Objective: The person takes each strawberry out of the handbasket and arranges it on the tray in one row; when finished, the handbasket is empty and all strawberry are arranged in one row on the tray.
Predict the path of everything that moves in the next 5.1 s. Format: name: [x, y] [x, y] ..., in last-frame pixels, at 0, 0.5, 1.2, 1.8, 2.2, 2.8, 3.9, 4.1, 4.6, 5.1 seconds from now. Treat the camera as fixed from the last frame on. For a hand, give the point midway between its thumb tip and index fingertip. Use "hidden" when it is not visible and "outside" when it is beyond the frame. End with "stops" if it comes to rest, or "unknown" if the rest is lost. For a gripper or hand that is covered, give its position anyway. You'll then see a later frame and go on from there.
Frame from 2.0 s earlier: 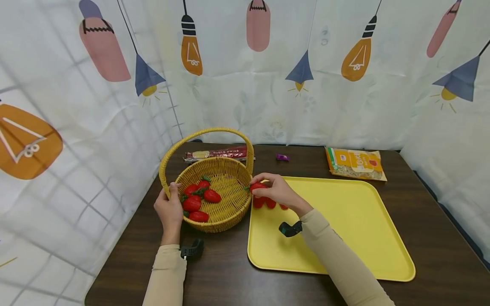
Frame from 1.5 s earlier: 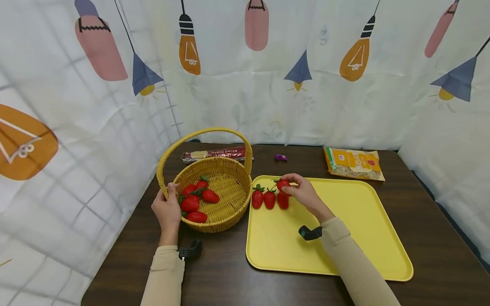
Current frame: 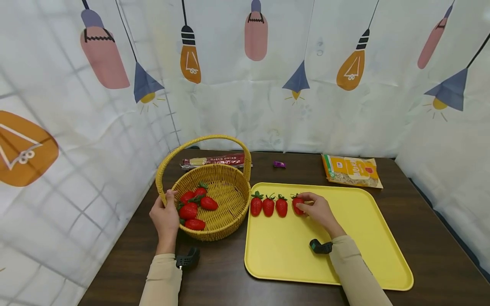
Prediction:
right hand: [291, 202] [288, 205] [293, 199] [280, 191] [244, 192] [202, 202] [185, 225] [185, 227] stops

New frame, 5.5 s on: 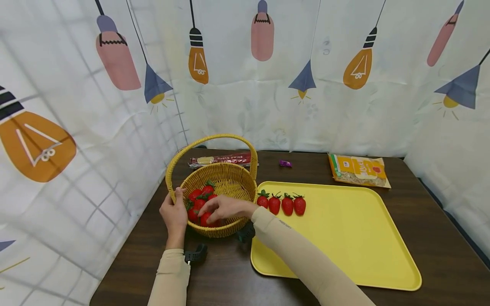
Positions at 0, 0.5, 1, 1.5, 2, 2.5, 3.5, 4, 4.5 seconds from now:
red strawberry: [207, 219] [221, 202] [245, 190] [268, 189] [296, 195] [311, 196] [316, 205] [313, 205] [311, 206]
right hand: [194, 221] [210, 201] [236, 188] [261, 188] [289, 192] [305, 193] [309, 202] stops

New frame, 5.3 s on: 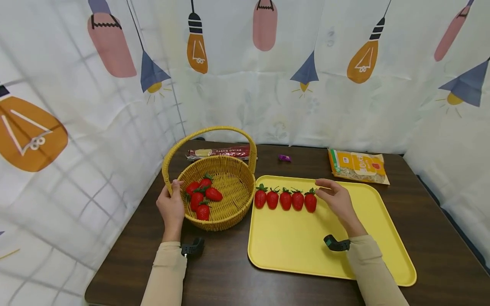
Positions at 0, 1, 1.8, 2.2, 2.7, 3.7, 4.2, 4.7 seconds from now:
red strawberry: [203, 212] [203, 212] [203, 212] [202, 213] [199, 213] [215, 200] [242, 192] [263, 195]
right hand: [310, 187] [223, 181] [195, 202] [193, 211] [188, 218] [202, 202] [230, 190] [254, 194]

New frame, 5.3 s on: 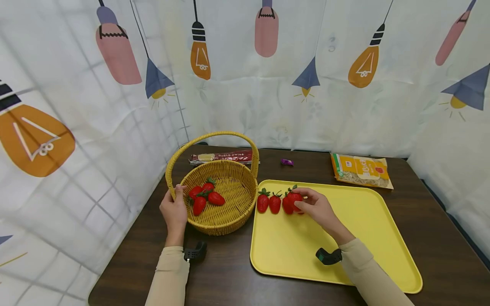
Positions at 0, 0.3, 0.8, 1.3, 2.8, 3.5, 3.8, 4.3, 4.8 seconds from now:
red strawberry: [295, 200] [310, 200] [329, 201] [329, 205] stops
right hand: [286, 198] [304, 196] [323, 196] [323, 200] [323, 202] [320, 191] [279, 187] [228, 186] [211, 191]

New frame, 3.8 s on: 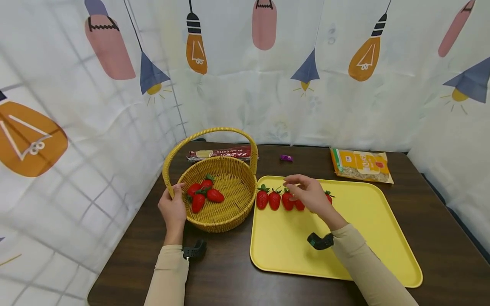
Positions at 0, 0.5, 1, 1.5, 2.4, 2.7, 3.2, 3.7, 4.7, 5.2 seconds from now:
red strawberry: [215, 196] [215, 196] [215, 196] [214, 196] [211, 199] [209, 207] [211, 214] [214, 216] [231, 201] [258, 198]
right hand: [278, 184] [227, 183] [209, 189] [203, 191] [199, 202] [198, 209] [198, 220] [198, 216] [218, 202] [247, 197]

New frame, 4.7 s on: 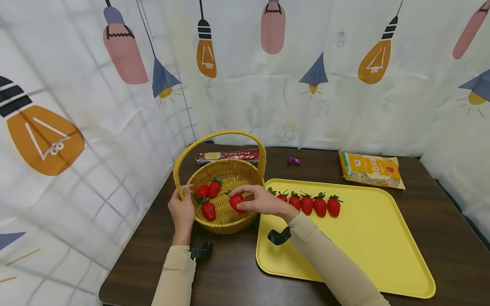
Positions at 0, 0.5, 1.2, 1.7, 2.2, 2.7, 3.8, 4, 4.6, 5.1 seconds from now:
red strawberry: [237, 202] [264, 200] [311, 201] [344, 196] [352, 202] [352, 208] [347, 208] stops
right hand: [225, 203] [254, 199] [304, 197] [339, 194] [347, 197] [346, 203] [343, 204] [342, 205] [353, 199] [320, 194]

